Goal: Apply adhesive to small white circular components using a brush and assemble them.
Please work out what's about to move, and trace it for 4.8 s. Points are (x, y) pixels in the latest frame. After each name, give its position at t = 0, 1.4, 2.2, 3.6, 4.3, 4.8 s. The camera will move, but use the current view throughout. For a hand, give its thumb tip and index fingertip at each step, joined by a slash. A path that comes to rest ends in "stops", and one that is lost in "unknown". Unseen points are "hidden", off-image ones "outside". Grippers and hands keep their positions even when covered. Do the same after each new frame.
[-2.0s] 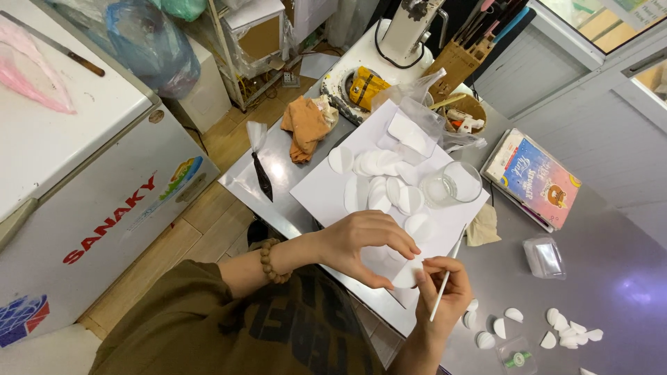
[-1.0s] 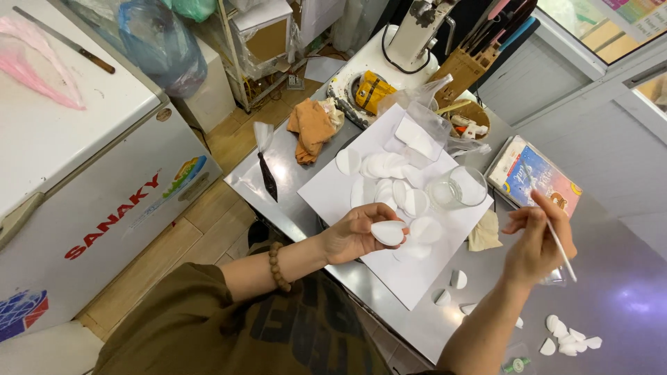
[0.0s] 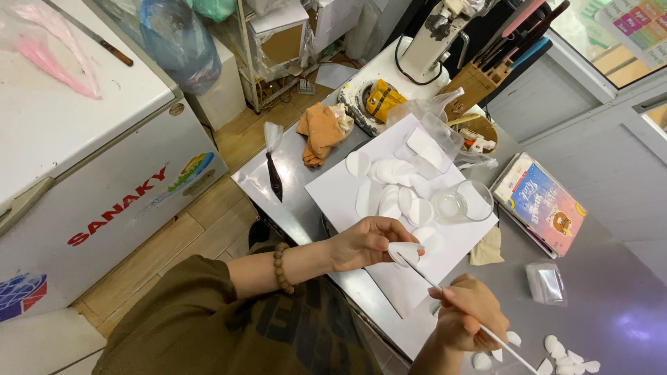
thin white brush: (469, 314) (474, 301) (462, 307) (459, 321) (448, 302) (449, 301)
stack of folded white paper circles: (404, 252) (389, 266) (385, 271) (430, 292) (415, 275) (421, 276)
folded white paper circle: hidden hidden hidden (411, 254) (415, 269) (423, 273)
left hand: (387, 241)/(409, 241) (378, 283)/(412, 232) (374, 286)/(416, 243) (411, 253)/(400, 244) (416, 267)/(398, 263) (420, 282)/(409, 274)
right hand: (472, 331)/(449, 289) (485, 297)/(460, 276) (459, 300)/(439, 288) (436, 304)/(440, 301) (418, 285)/(425, 282) (421, 285)/(426, 282)

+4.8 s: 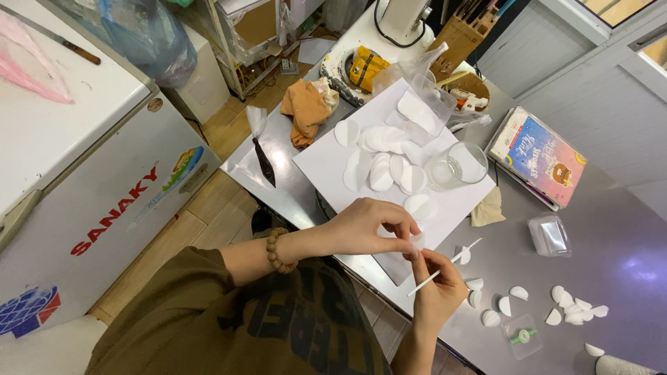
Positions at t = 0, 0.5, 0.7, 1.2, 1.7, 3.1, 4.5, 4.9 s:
thin white brush: (445, 267) (439, 267) (440, 266) (443, 267) (446, 259) (419, 267) (439, 255) (438, 257)
stack of folded white paper circles: (414, 245) (402, 246) (405, 247) (408, 247) (408, 237) (388, 244) (412, 248) (420, 260)
folded white paper circle: hidden hidden hidden hidden hidden (382, 243) (412, 246) (420, 259)
left hand: (410, 251)/(399, 244) (410, 244)/(411, 228) (408, 246)/(411, 230) (393, 243)/(397, 238) (380, 190)/(369, 171) (377, 236)/(376, 228) (401, 233)/(406, 230) (412, 246)/(420, 238)
right hand: (416, 254)/(421, 250) (406, 254)/(414, 245) (404, 255)/(414, 247) (408, 254)/(416, 251) (412, 247)/(420, 246) (399, 251)/(409, 235) (425, 255)/(421, 244) (454, 280)/(431, 257)

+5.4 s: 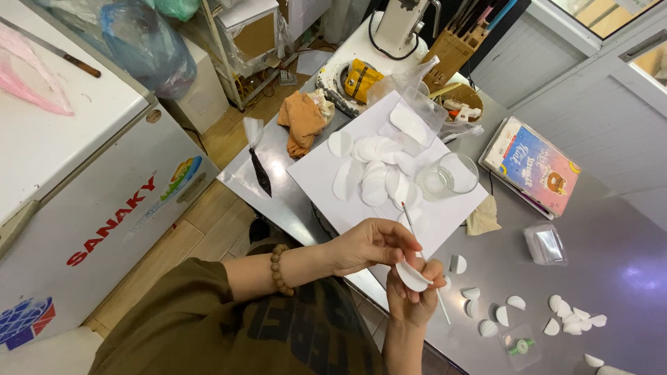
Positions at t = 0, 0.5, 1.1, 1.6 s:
thin white brush: (426, 262) (458, 268) (482, 242) (487, 182)
stack of folded white paper circles: (413, 276) (410, 272) (392, 249) (381, 229)
left hand: (401, 256)/(415, 252) (392, 286)/(401, 267) (377, 270)/(382, 239) (360, 232)/(380, 215)
right hand: (446, 282)/(426, 282) (422, 267)/(442, 247) (499, 260)/(482, 213) (490, 168)/(488, 177)

